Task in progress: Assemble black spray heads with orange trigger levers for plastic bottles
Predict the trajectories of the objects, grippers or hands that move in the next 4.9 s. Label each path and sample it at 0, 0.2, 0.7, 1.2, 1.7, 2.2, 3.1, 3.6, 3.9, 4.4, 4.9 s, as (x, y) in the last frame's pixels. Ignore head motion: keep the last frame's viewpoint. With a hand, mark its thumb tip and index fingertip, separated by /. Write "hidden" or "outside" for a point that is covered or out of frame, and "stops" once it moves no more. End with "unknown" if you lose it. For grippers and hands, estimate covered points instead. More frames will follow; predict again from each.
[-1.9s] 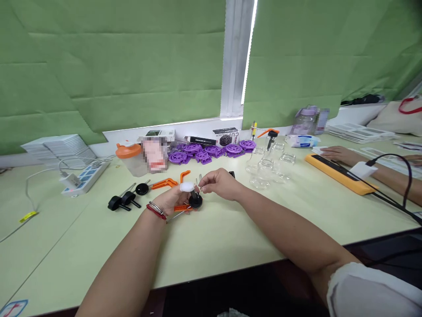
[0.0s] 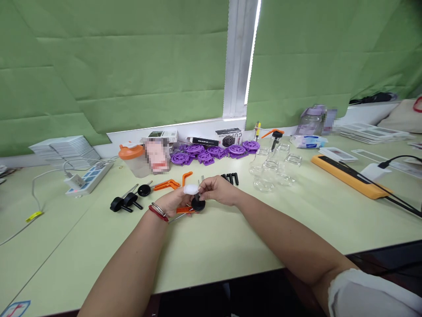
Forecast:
black spray head with orange trigger attached: (198, 203) (198, 203) (198, 204) (197, 204) (198, 203) (198, 203) (198, 203) (198, 203) (198, 203) (197, 203) (194, 192)
left hand: (200, 189)/(207, 193) (200, 189)/(207, 193) (200, 188)/(207, 194) (200, 188)/(207, 194) (198, 189)/(207, 192) (198, 188)/(206, 192) (199, 189)/(208, 192) (198, 189)/(207, 190) (198, 190)/(207, 191) (195, 186)/(206, 193) (191, 180)/(202, 187)
right hand: (200, 201)/(200, 194) (201, 201)/(200, 194) (201, 203)/(200, 193) (200, 202)/(200, 194) (200, 202)/(201, 194) (200, 202)/(201, 194) (199, 203)/(201, 195) (199, 202)/(201, 195) (200, 202)/(201, 195) (199, 201)/(200, 194) (202, 181)/(202, 195)

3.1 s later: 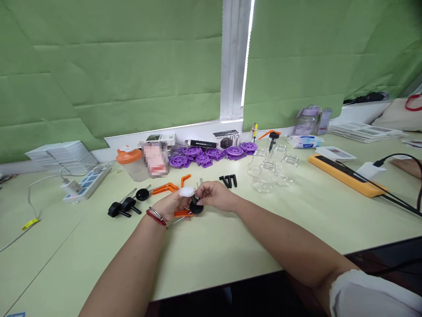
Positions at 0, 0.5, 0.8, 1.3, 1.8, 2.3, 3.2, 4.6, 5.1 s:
black spray head with orange trigger attached: (196, 206) (196, 206) (196, 206) (195, 206) (191, 196) (195, 171) (201, 173) (196, 174) (195, 174)
left hand: (196, 192)/(206, 195) (196, 192)/(205, 193) (195, 193)/(205, 194) (193, 189)/(204, 196) (188, 183)/(200, 190) (198, 191)/(177, 164) (191, 193)/(190, 187) (213, 206)/(209, 190) (211, 203)/(209, 188)
right hand: (197, 206)/(199, 198) (197, 205)/(199, 198) (198, 205)/(199, 198) (197, 204)/(198, 197) (199, 184)/(200, 198) (200, 190)/(202, 195) (213, 174)/(216, 176) (209, 176)/(210, 177) (207, 176)/(207, 174)

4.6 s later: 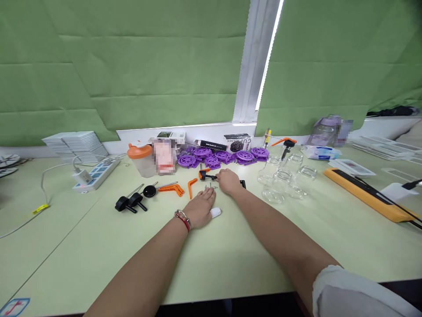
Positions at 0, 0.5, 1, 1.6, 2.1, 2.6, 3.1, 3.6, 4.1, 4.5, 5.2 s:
black spray head with metal nozzle: (150, 191) (150, 191) hidden hidden (168, 180) (199, 194) (198, 201) (208, 203) (208, 208) (184, 193) (191, 195)
orange trigger lever: (191, 184) (191, 184) (190, 185) (189, 184) (207, 177) (237, 181) (240, 193) (236, 207) (232, 214) (197, 190) (200, 194)
thin metal pin: hidden hidden hidden hidden hidden hidden hidden hidden hidden (209, 196) (221, 218)
left hand: (221, 210)/(217, 193) (220, 208)/(218, 192) (153, 191)/(155, 187) (152, 182)/(150, 178) (178, 182)/(174, 177) (209, 199)/(205, 188) (205, 207)/(204, 195) (218, 208)/(215, 194) (206, 192)/(214, 194) (177, 181)/(183, 185) (185, 182)/(192, 185)
right hand: (217, 179)/(218, 180) (216, 178)/(216, 176) (192, 197)/(193, 198) (189, 198)/(188, 198) (209, 178)/(209, 174) (233, 186)/(232, 183) (232, 198)/(228, 197) (227, 204)/(221, 203) (223, 207)/(215, 203) (217, 203)/(208, 197) (229, 235)/(225, 240)

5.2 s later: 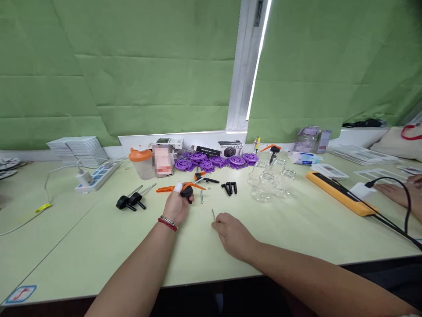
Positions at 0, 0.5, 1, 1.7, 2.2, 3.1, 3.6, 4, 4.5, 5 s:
black spray head with metal nozzle: (187, 192) (195, 198) (202, 202) (207, 205) (206, 203) (191, 195) (193, 195) (191, 194) stops
orange trigger lever: (194, 185) (201, 192) (209, 197) (207, 200) (198, 194) (185, 184) (188, 185) (191, 182) stops
short black plastic tube: (226, 188) (226, 188) (226, 188) (226, 188) (226, 188) (225, 184) (224, 187) (210, 195) stops
thin metal pin: (214, 215) (202, 224) hidden hidden hidden hidden hidden hidden hidden hidden
left hand: (182, 182)/(188, 185) (192, 186)/(198, 189) (203, 191)/(208, 194) (206, 191)/(213, 198) (205, 193)/(210, 196) (195, 185)/(192, 190) (196, 186)/(193, 190) (194, 185)/(193, 187) (202, 196)/(194, 187) (202, 197)/(194, 189)
right hand: (220, 229)/(216, 234) (211, 248)/(211, 246) (203, 218)/(201, 221) (209, 195)/(206, 199) (206, 207)/(200, 203) (226, 186)/(228, 187) (227, 189)/(228, 190) (214, 196)/(213, 197) (212, 198)/(211, 199) (213, 201)/(205, 200)

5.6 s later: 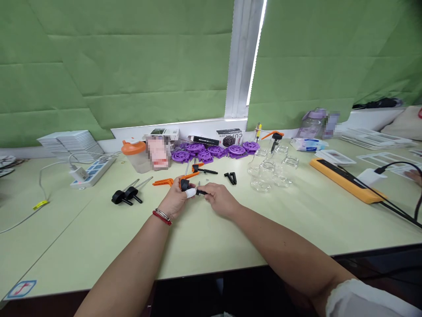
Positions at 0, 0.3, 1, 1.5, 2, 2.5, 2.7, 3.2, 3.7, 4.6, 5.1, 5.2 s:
black spray head with metal nozzle: (185, 185) (187, 174) (193, 178) (198, 185) (199, 186) (193, 187) (191, 187) (192, 202) stops
orange trigger lever: (187, 176) (183, 172) (189, 174) (194, 175) hidden hidden hidden (179, 208) stops
short black plastic tube: (202, 192) (198, 189) (204, 195) (207, 200) (207, 200) (199, 196) (196, 194) hidden hidden hidden hidden hidden
left hand: (198, 190)/(189, 178) (196, 184)/(186, 169) (205, 203)/(195, 170) (210, 209)/(199, 173) (212, 207)/(201, 175) (204, 203)/(194, 175) (202, 201)/(194, 175) (194, 195)/(197, 191) (193, 194)/(199, 193) (193, 196)/(196, 196) stops
right hand: (207, 196)/(195, 189) (200, 195)/(192, 184) (201, 191)/(200, 195) (200, 194)/(200, 196) (199, 193)/(201, 198) (216, 181)/(213, 181) (212, 181)/(209, 178) (211, 182)/(210, 184) (203, 184)/(201, 183) (193, 201)/(192, 199) stops

